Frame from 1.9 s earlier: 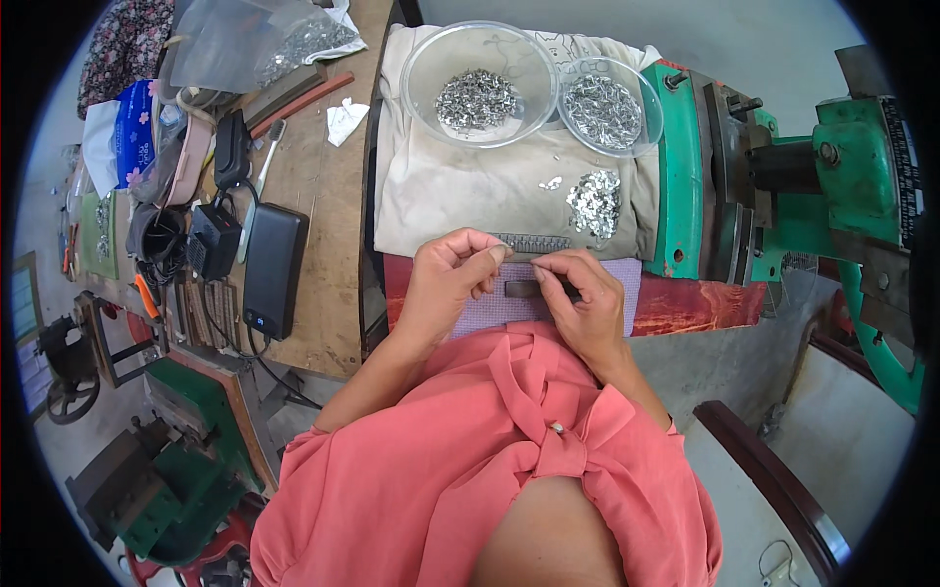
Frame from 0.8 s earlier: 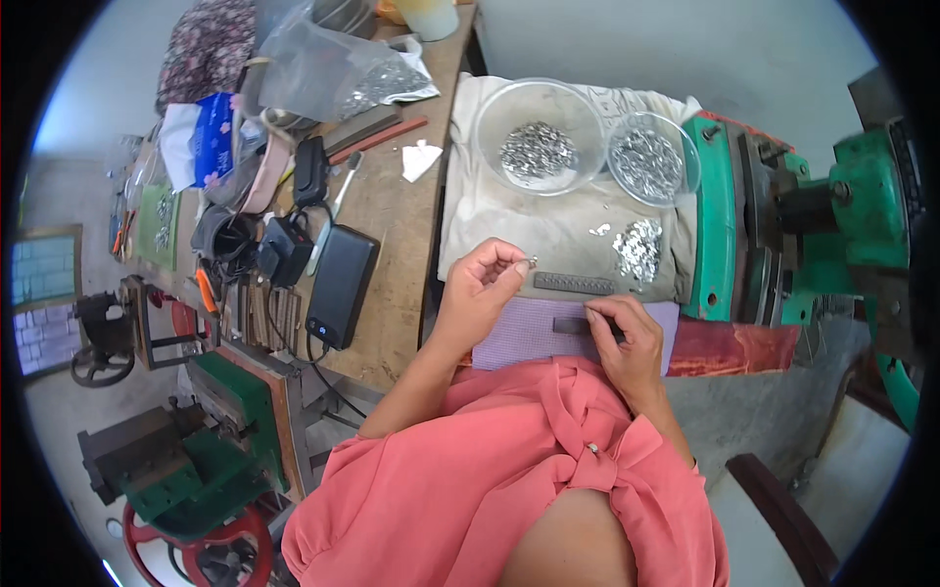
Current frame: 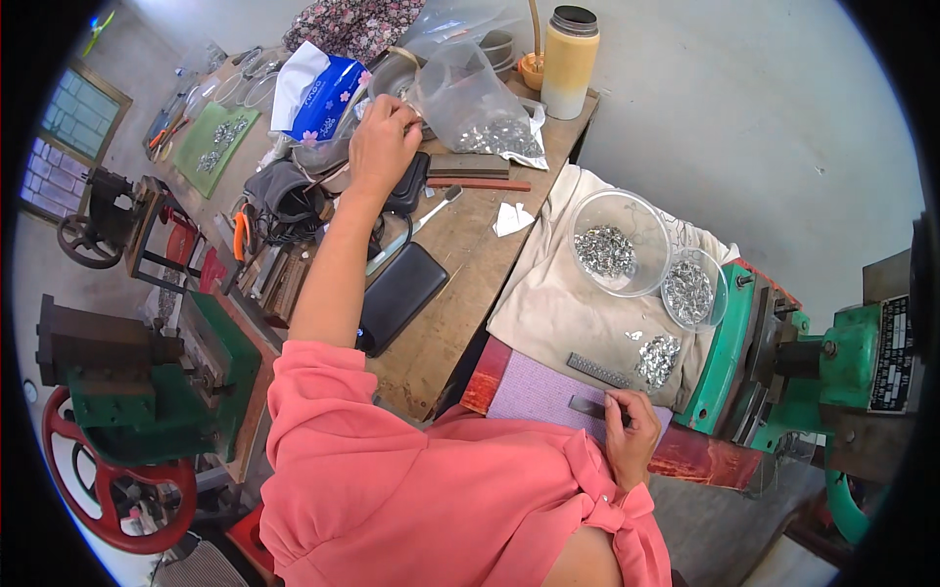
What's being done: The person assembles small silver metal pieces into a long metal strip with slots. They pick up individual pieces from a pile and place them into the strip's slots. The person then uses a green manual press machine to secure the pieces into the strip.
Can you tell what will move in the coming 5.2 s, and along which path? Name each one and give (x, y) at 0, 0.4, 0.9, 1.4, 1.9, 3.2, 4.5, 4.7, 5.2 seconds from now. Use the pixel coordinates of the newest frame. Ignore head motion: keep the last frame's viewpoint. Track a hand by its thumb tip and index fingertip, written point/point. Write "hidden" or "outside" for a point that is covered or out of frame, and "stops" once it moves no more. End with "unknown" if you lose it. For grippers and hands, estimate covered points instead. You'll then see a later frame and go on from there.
slotted metal strip: (598, 370) (598, 370) (598, 370) (598, 370) (598, 370) (599, 384) (570, 403) (574, 396) (574, 390)
flat dark metal blade: (589, 408) (589, 408) (589, 408) (589, 408) (589, 408) (589, 408) (626, 413) (630, 416) (613, 413)
left hand: (414, 127)/(411, 122) (421, 127)/(418, 118) (416, 124)/(415, 114) (408, 160)/(406, 154) (526, 357)/(533, 345) (582, 375)/(592, 383) (550, 388)/(555, 396) (553, 376)/(554, 383) (395, 183)/(392, 175)
right hand: (611, 399)/(612, 393) (605, 398)/(606, 392) (605, 400)/(607, 394) (616, 401)/(620, 394) (608, 404)/(628, 379) (621, 397)/(635, 370) (627, 427)/(639, 415) (626, 428)/(640, 414) (604, 408)/(613, 395)

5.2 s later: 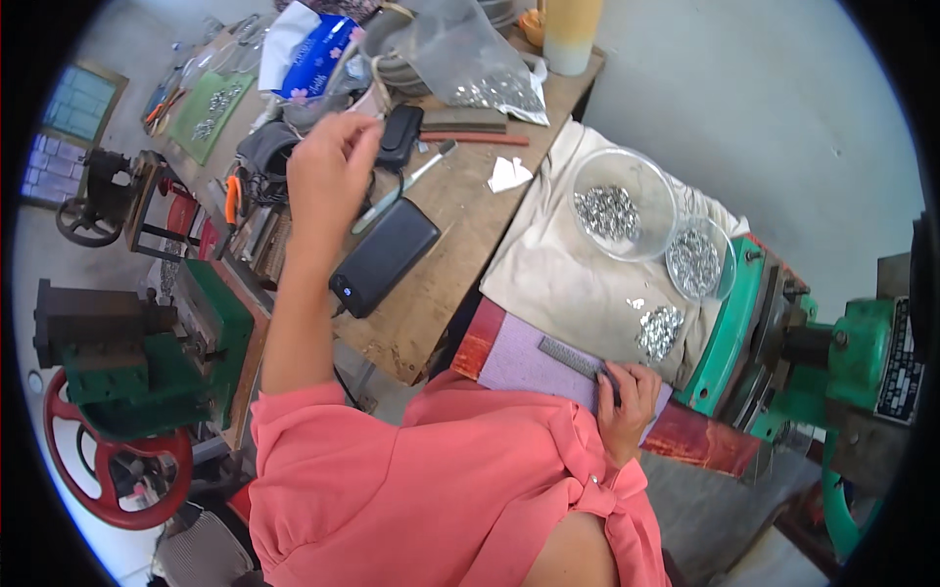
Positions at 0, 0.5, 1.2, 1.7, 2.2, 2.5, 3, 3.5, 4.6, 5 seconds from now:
left hand: (381, 138)/(379, 130) (418, 107)/(414, 111) (416, 107)/(412, 107) (402, 104)/(399, 109) (405, 108)/(405, 109) (406, 93)/(404, 95) (407, 83)/(402, 84) (398, 86)/(392, 83) (544, 361)/(561, 340) (562, 377)/(576, 362)
right hand: (602, 378)/(611, 365) (605, 376)/(612, 365) (605, 376)/(612, 363) (604, 374)/(611, 362) (603, 373)/(612, 360) (604, 373)/(612, 361) (604, 372)/(611, 360) (593, 378)/(607, 362) (629, 322)/(646, 292) (628, 343)/(638, 320)

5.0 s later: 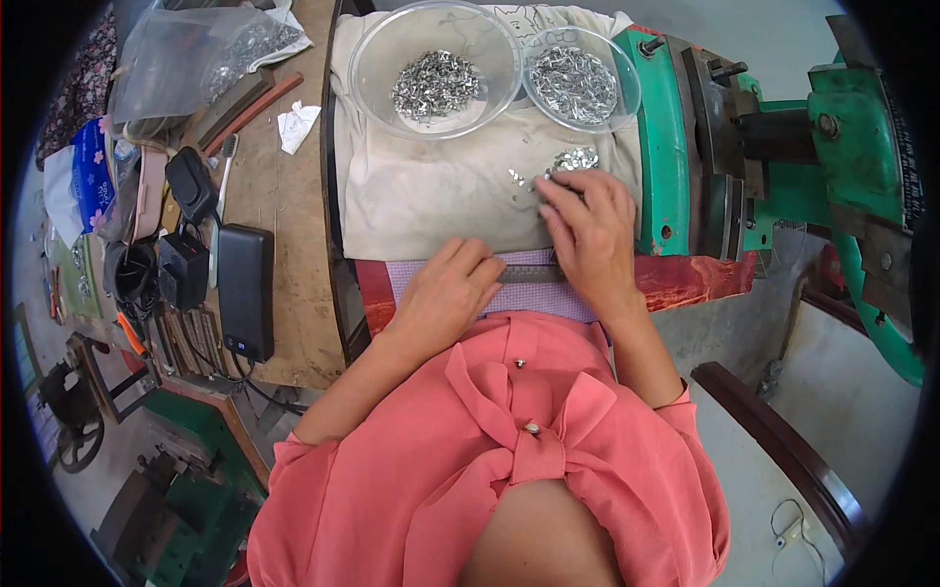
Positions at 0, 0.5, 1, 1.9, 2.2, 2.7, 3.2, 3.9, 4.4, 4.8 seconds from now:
slotted metal strip: (527, 273) (527, 273) (527, 273) (527, 273) (527, 273) (505, 273) (510, 273) (519, 273) (534, 260) (539, 235)
left hand: (491, 288)/(496, 265) (509, 190)/(511, 175) (469, 233)/(466, 221) (470, 227)/(468, 214) (477, 261)/(473, 252) (482, 282)/(475, 270) (495, 286)/(488, 262) (494, 287)/(489, 264) (522, 260)/(514, 253) (525, 238)/(518, 233)
right hand: (544, 214)/(540, 185) (539, 208)/(538, 197) (546, 225)/(546, 210) (527, 237)/(532, 229) (527, 237)/(530, 228) (523, 258)/(528, 247) (523, 242)/(528, 232) (531, 199)/(532, 189) (539, 183)/(546, 177) (531, 184)/(536, 171)

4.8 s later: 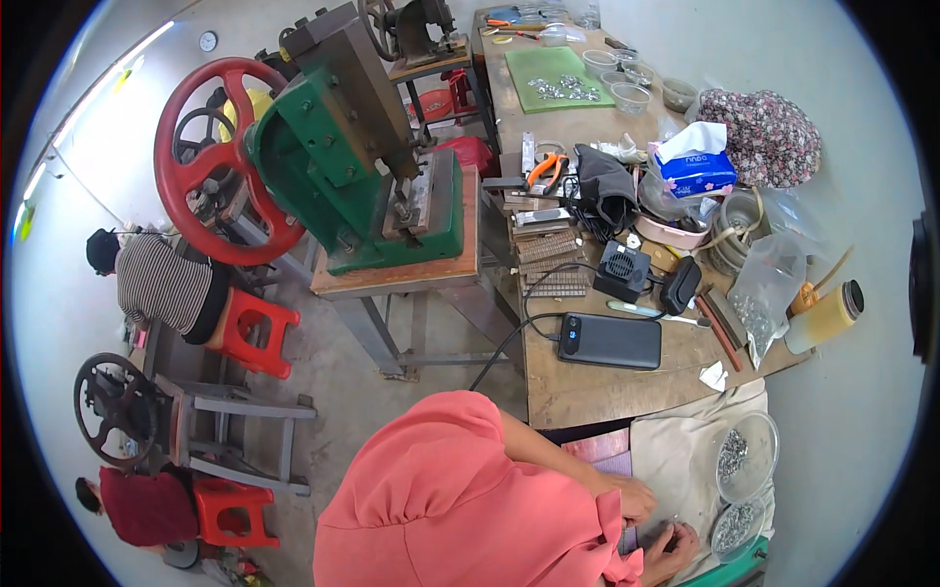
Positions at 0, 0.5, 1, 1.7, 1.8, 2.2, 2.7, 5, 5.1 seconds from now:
left hand: (621, 527)/(625, 521) (608, 526)/(613, 517) (596, 517)/(617, 510) (665, 511)/(672, 507) (666, 511)/(672, 507) (646, 497)/(653, 496) (647, 496)/(654, 492) (602, 518)/(613, 516) (603, 519)/(613, 516)
right hand: (670, 523)/(675, 522) (647, 557)/(653, 557) (603, 535)/(614, 536) (661, 525)/(670, 524) (661, 526)/(670, 525) (645, 536)/(653, 536) (650, 537)/(662, 535) (656, 526)/(659, 527) (651, 528)/(655, 529)

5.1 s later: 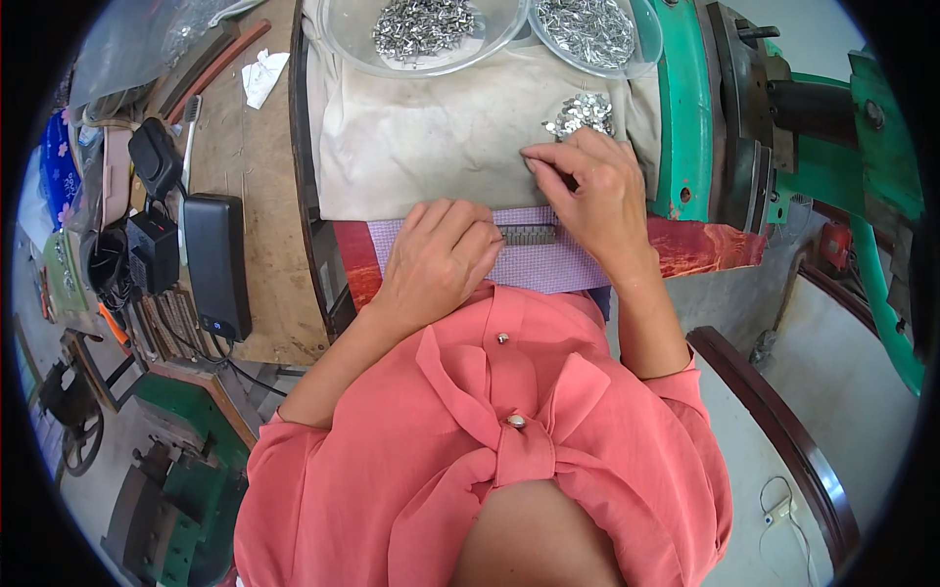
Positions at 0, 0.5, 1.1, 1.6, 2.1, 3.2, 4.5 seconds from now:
left hand: (492, 247)/(488, 237) (498, 245)/(496, 231) (477, 255)/(468, 231) (497, 249)/(496, 229) (487, 250)/(488, 234) (484, 250)/(486, 235) (475, 203)/(475, 192)
right hand: (534, 166)/(537, 160) (525, 168)/(531, 162) (535, 171)/(540, 164) (530, 162)/(533, 158) (540, 234)/(545, 226) (548, 238)/(554, 230) (558, 162)/(563, 155)

